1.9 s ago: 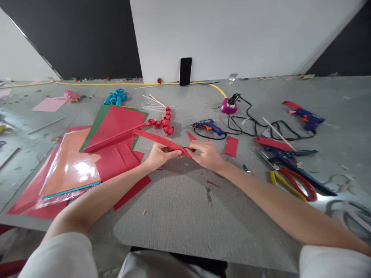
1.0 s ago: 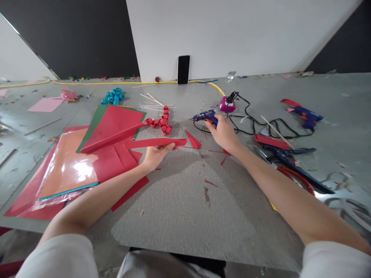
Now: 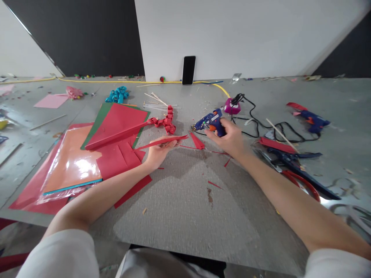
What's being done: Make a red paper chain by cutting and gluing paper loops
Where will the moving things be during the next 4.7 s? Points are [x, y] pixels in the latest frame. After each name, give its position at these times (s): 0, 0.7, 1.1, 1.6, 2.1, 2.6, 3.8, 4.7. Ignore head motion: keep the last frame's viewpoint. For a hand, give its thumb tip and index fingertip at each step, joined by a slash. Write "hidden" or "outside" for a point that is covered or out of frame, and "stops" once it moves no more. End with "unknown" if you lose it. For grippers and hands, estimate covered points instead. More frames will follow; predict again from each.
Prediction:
blue hot glue gun: [211, 121] [207, 123] [202, 125] [201, 126] [200, 127] [200, 127] [202, 126] [205, 123]
left hand: [177, 141]/[178, 140] [176, 140]/[177, 138] [176, 140]/[177, 137] [175, 140]/[176, 134] [176, 140]/[176, 135] [176, 141]/[176, 136] [175, 140]/[176, 135] [170, 137]/[172, 133]
right hand: [205, 130]/[214, 131] [203, 131]/[213, 133] [199, 134]/[207, 135] [197, 135]/[205, 136] [197, 136]/[204, 137] [199, 136]/[207, 139] [201, 134]/[208, 137] [204, 132]/[210, 134]

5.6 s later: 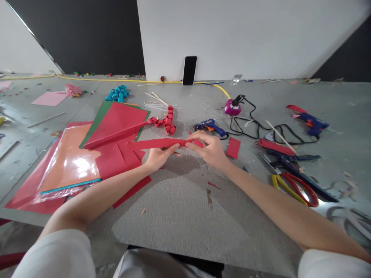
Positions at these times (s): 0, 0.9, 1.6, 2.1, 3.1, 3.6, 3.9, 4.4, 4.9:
red paper strip: [166, 144] [173, 140] [169, 136] [172, 137] [182, 165] [178, 163] [173, 158] [170, 156] [170, 151]
left hand: [179, 144]/[180, 144] [179, 142]/[185, 143] [173, 137]/[176, 143] [174, 137]/[177, 144] [187, 155]/[175, 161] [185, 147]/[177, 155] [181, 144]/[177, 151] [182, 145]/[184, 145] [179, 138]/[178, 150]
right hand: [185, 144]/[186, 143] [196, 133]/[197, 132] [209, 123]/[209, 126] [194, 136]/[196, 141] [185, 145]/[189, 152] [188, 141]/[190, 151] [194, 137]/[191, 148] [196, 136]/[187, 133] [202, 136]/[194, 127]

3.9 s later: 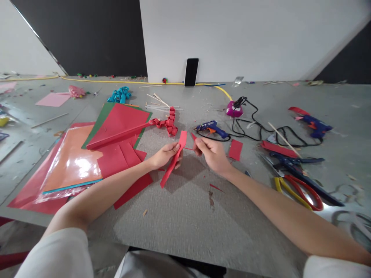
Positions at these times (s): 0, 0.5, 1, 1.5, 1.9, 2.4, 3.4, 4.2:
red paper strip: [175, 159] [172, 157] [172, 152] [171, 155] [173, 155] [177, 159] [193, 134] [193, 136]
left hand: [183, 145]/[179, 153] [184, 147]/[186, 147] [181, 139]/[180, 151] [179, 144]/[185, 144] [180, 145]/[188, 142] [188, 151]/[192, 160] [180, 141]/[182, 140] [178, 142]/[178, 140]
right hand: [196, 139]/[193, 150] [198, 138]/[188, 134] [203, 138]/[196, 129] [192, 141]/[196, 143] [190, 144]/[194, 146] [188, 144]/[190, 147] [213, 125]/[215, 131] [213, 127]/[216, 126]

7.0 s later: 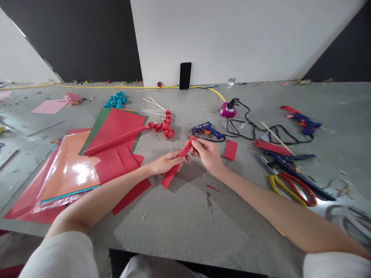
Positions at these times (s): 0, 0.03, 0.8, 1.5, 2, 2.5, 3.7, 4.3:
red paper strip: [178, 163] [178, 163] [181, 153] [188, 147] [184, 155] [186, 162] [198, 145] [203, 142]
left hand: [186, 157]/[188, 162] [186, 158]/[188, 162] [187, 162]/[188, 160] [187, 158]/[188, 162] [192, 153]/[190, 158] [193, 154]/[190, 162] [197, 158]/[191, 166] [198, 160]/[191, 168]
right hand: [191, 140]/[189, 148] [192, 141]/[189, 148] [196, 137]/[194, 146] [196, 136]/[193, 143] [189, 140]/[188, 150] [191, 140]/[188, 147] [210, 121]/[211, 137] [225, 111]/[216, 122]

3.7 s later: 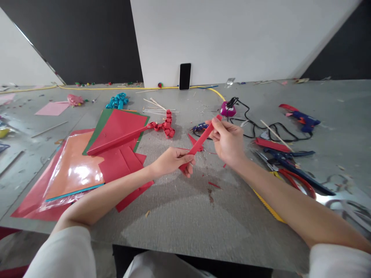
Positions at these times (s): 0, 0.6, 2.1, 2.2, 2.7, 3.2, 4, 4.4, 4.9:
red paper strip: [199, 143] [204, 140] [188, 162] [189, 163] [189, 163] [189, 163] [186, 167] [184, 160] [185, 159]
left hand: [198, 156]/[193, 164] [199, 157]/[193, 165] [197, 154]/[195, 159] stops
right hand: [210, 120]/[211, 135] [225, 110]/[217, 121] [191, 138]/[194, 148] [190, 139]/[193, 148] [193, 137]/[200, 149] [194, 136]/[201, 149] [193, 139]/[190, 150] [194, 135]/[199, 149] [190, 143]/[192, 150]

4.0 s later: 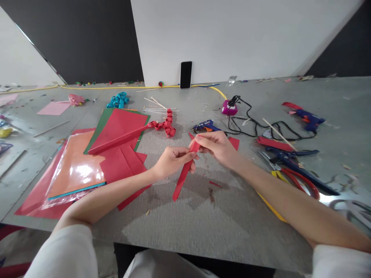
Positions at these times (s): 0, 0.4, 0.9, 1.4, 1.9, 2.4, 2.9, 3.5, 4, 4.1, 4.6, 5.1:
red paper strip: [187, 166] [185, 159] [185, 158] [182, 156] [182, 136] [181, 140] [186, 145] [183, 143] [181, 144] [182, 145] stops
yellow utility knife: [270, 207] [270, 207] [270, 207] [270, 207] [270, 207] [281, 202] [221, 228] [206, 220] [203, 216] [203, 214] [202, 213] [202, 211]
left hand: [199, 152]/[197, 161] [196, 148]/[198, 157] [196, 149]/[196, 158] [194, 147]/[192, 155] [187, 134]/[187, 143] [179, 142]/[180, 148] [180, 150]/[182, 153] [175, 148]/[180, 147] [177, 148]/[180, 155] stops
right hand: [193, 138]/[191, 149] [195, 134]/[200, 148] [190, 142]/[192, 149] [195, 131]/[191, 142] [233, 146]/[244, 150] [254, 174]/[258, 173] [198, 165]/[196, 155] [195, 166]/[192, 157] [195, 166]/[190, 154] stops

